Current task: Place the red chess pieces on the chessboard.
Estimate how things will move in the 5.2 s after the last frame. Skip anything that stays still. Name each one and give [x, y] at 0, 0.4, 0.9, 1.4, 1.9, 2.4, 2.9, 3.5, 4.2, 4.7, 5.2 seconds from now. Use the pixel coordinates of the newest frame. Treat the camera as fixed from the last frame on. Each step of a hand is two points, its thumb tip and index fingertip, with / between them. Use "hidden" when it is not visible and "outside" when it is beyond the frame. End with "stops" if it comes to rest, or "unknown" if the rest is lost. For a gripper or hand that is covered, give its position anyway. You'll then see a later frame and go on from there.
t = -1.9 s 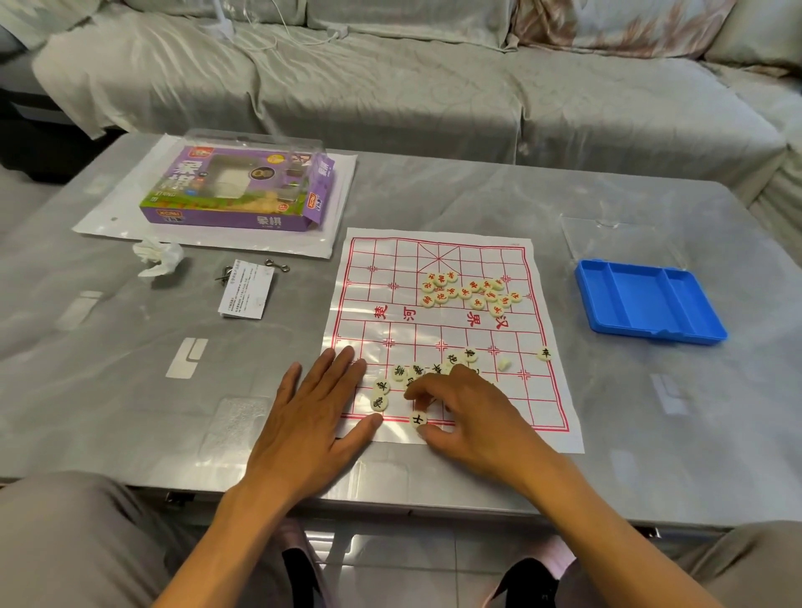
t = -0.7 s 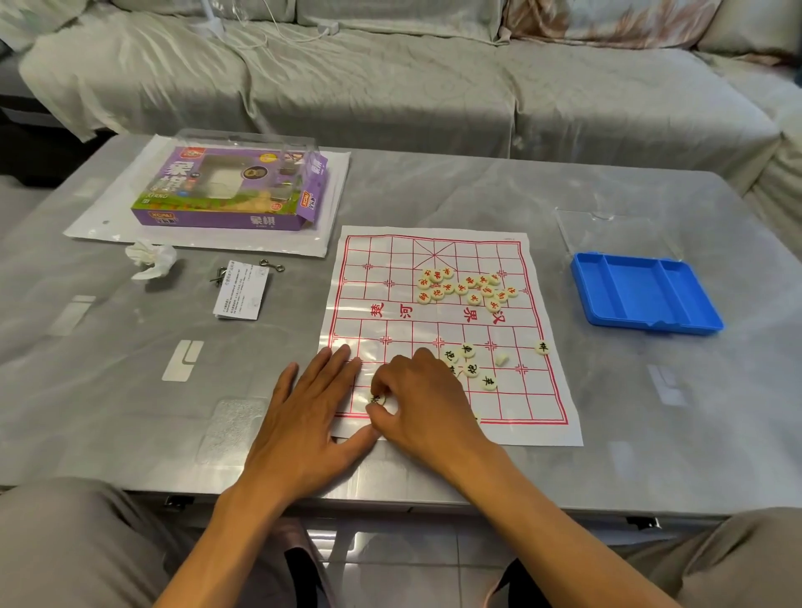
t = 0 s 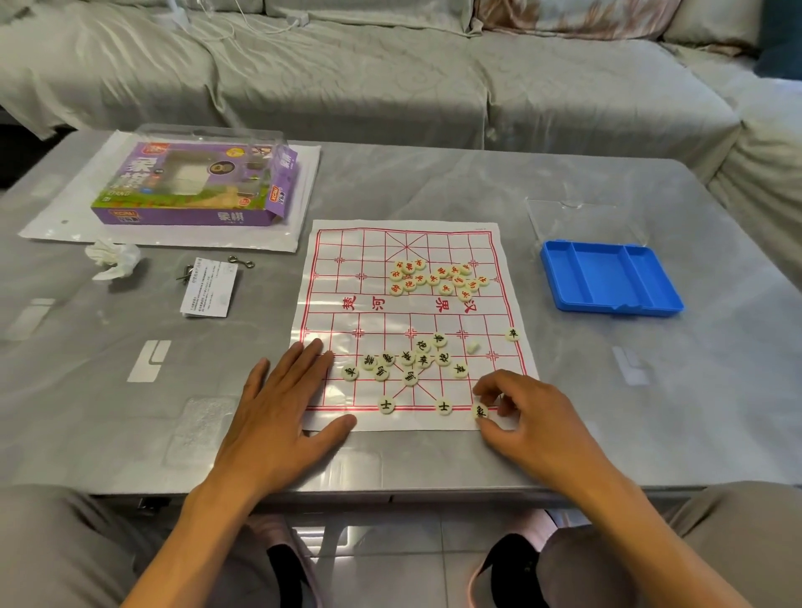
black soldier chess piece: [460, 370] [460, 370] [459, 367] [471, 316] [463, 331] hidden hidden hidden hidden hidden hidden
black soldier chess piece: [475, 349] [475, 349] [475, 349] [475, 349] [475, 349] [455, 344] [458, 355] [460, 334] [406, 325] [411, 330] [410, 331]
right hand: [468, 419]/[473, 394] [466, 414]/[469, 386] [447, 365]/[459, 355] [460, 325]/[457, 295] [455, 339]/[446, 307] [451, 351]/[444, 335] [445, 367]/[450, 346] [448, 339]/[451, 326] [401, 328]/[402, 315] [402, 334]/[405, 320] [431, 365]/[439, 350]

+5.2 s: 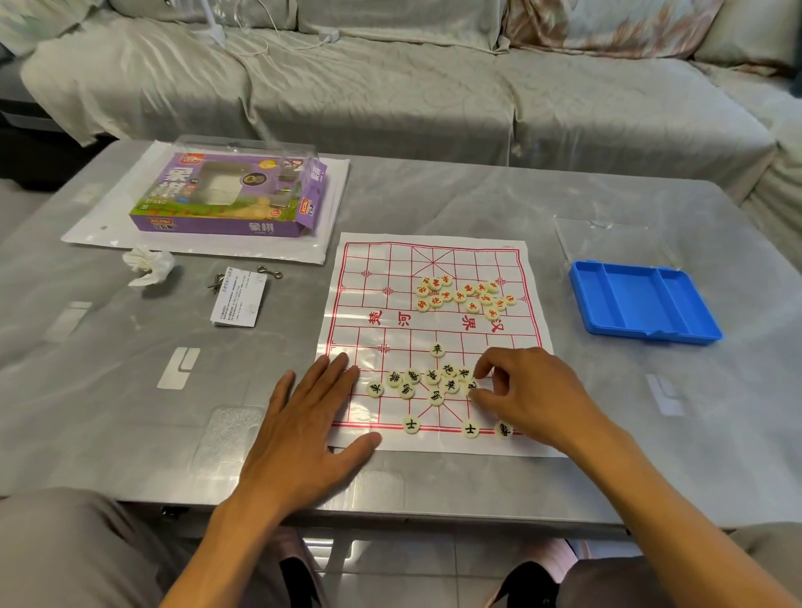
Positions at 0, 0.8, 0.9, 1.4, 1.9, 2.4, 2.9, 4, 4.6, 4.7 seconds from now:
black soldier chess piece: [450, 385] [446, 370] [421, 348] [384, 345] stops
black soldier chess piece: [431, 376] [431, 376] [431, 376] [431, 376] [431, 376] [431, 376] [431, 376] [430, 374] [416, 356] [383, 334]
right hand: [459, 386]/[467, 371] [430, 369]/[436, 352] [411, 352]/[416, 335] [377, 350]/[379, 333] [420, 359]/[416, 344] [467, 378]/[461, 360] [467, 368]/[461, 360] [423, 373]/[421, 357] [399, 356]/[403, 337] [373, 340]/[376, 321]

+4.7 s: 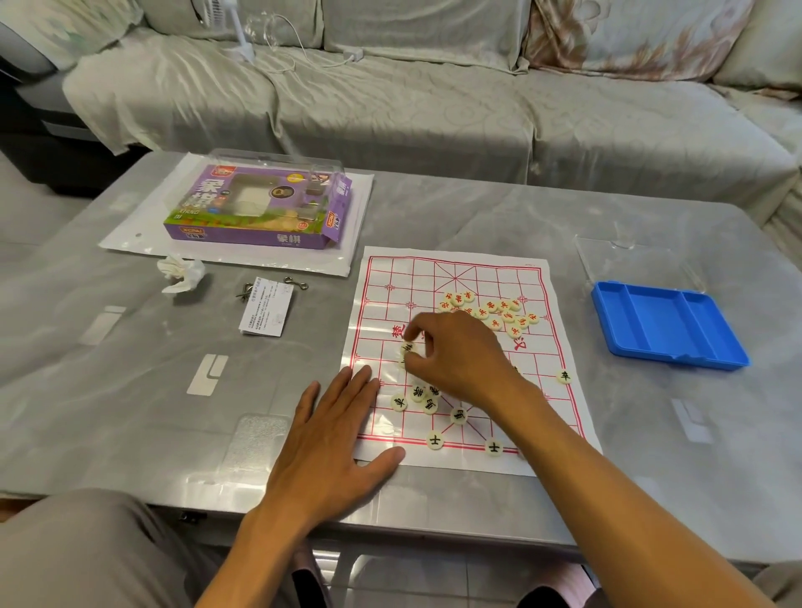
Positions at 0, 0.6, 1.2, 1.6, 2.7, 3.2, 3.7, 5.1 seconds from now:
black soldier chess piece: [409, 349] [357, 351] [355, 357] stops
black cannon chess piece: hidden hidden hidden hidden [467, 379] [382, 381] stops
left hand: [403, 443]/[374, 364] [402, 442]/[371, 380] [395, 441]/[368, 379] [393, 442]/[367, 380] [391, 448]/[369, 394] [393, 449]/[358, 395] [392, 450]/[358, 402] [393, 454]/[361, 404]
right hand: [399, 354]/[402, 336] [357, 354]/[349, 341] [356, 360]/[347, 345] [356, 359]/[347, 334] [456, 373]/[467, 360] [368, 378]/[378, 362] [362, 379]/[372, 361] [482, 419]/[478, 397]

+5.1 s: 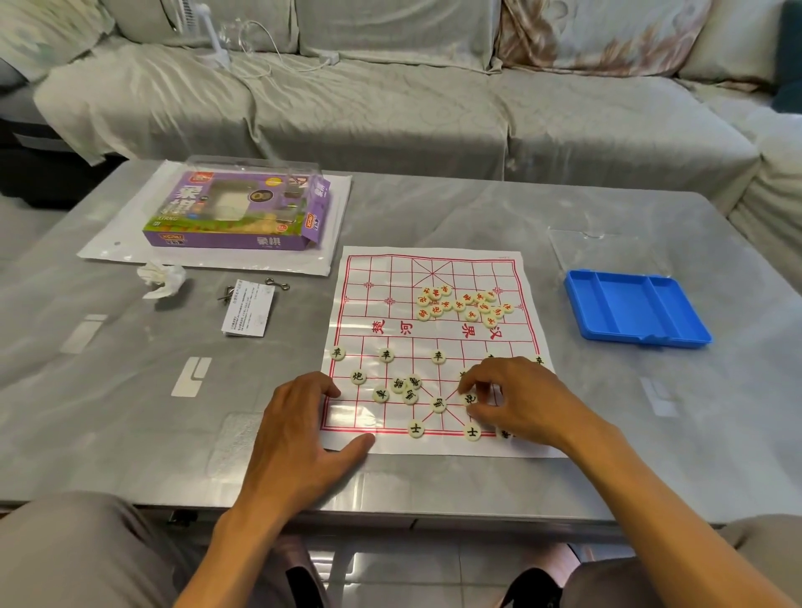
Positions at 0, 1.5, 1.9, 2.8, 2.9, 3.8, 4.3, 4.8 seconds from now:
black cannon chess piece: [470, 397] hidden hidden [517, 383] stops
black chariot chess piece: hidden [464, 378] [492, 363] [560, 432] stops
black horse chess piece: [439, 404] [439, 404] [439, 404] [439, 404] [439, 404] [440, 403] [539, 422] [532, 431]
right hand: [460, 405]/[456, 385] [449, 372]/[464, 361] [480, 367]/[485, 353] [550, 428]/[552, 409] [538, 410]/[543, 391] [435, 402]/[434, 384] [530, 427]/[535, 407] [517, 431]/[521, 405]

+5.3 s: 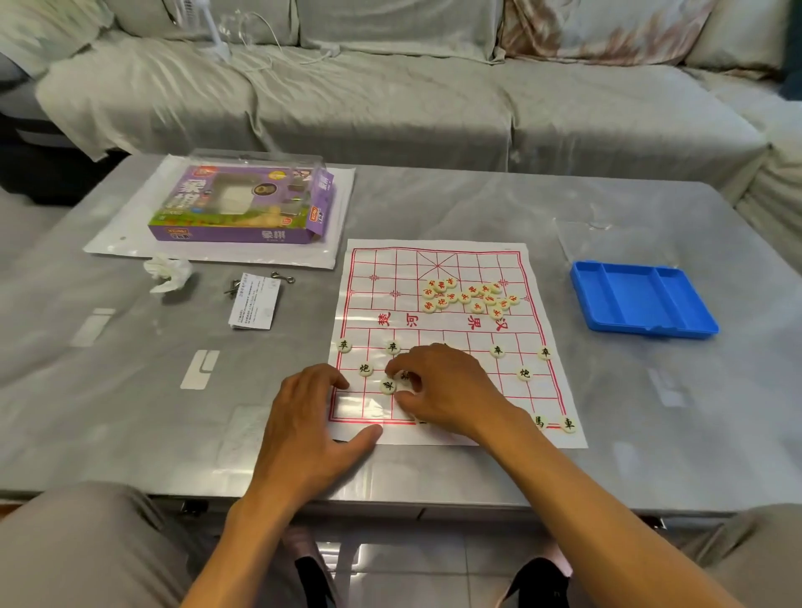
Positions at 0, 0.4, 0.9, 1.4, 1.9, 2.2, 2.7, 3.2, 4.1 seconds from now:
black chariot chess piece: [388, 386] [387, 385] [331, 415] stops
black elephant chess piece: [421, 374] [421, 374] [421, 374] [420, 375] [419, 376] [418, 377] [389, 419] stops
left hand: [382, 429]/[349, 386] [372, 428]/[346, 374] [370, 444]/[323, 336] [372, 441]/[329, 345] [374, 438]/[336, 355] stops
right hand: [391, 387]/[380, 365] [380, 388]/[375, 369] [323, 419]/[327, 404] [342, 394]/[352, 379] [415, 379]/[410, 362] [410, 382]/[415, 370] [380, 414]/[391, 400] [406, 391]/[418, 381] [405, 392]/[396, 374]

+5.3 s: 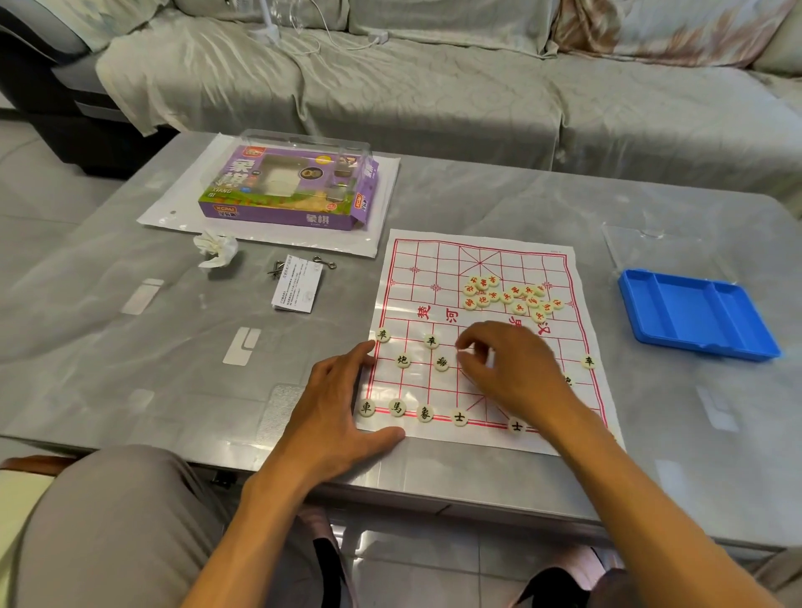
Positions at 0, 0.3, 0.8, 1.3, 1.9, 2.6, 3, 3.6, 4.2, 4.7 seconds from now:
black general chess piece: [442, 364] [442, 364] [454, 373] [465, 371] [491, 419] stops
left hand: [408, 432]/[381, 347] [410, 431]/[383, 349] [409, 434]/[381, 347] [409, 436]/[384, 349] [410, 439]/[385, 346] [406, 435]/[381, 345] [405, 434]/[382, 348] [403, 432]/[378, 346] [420, 363]/[407, 313] [436, 299]/[434, 311]
right hand: [459, 352]/[457, 343] [448, 362]/[443, 336] [444, 375]/[441, 354] [455, 373]/[452, 357] [481, 418]/[478, 400] [553, 420]/[554, 404] [609, 493]/[624, 449] [595, 504]/[612, 489] [615, 416]/[607, 378] [507, 287]/[497, 270]

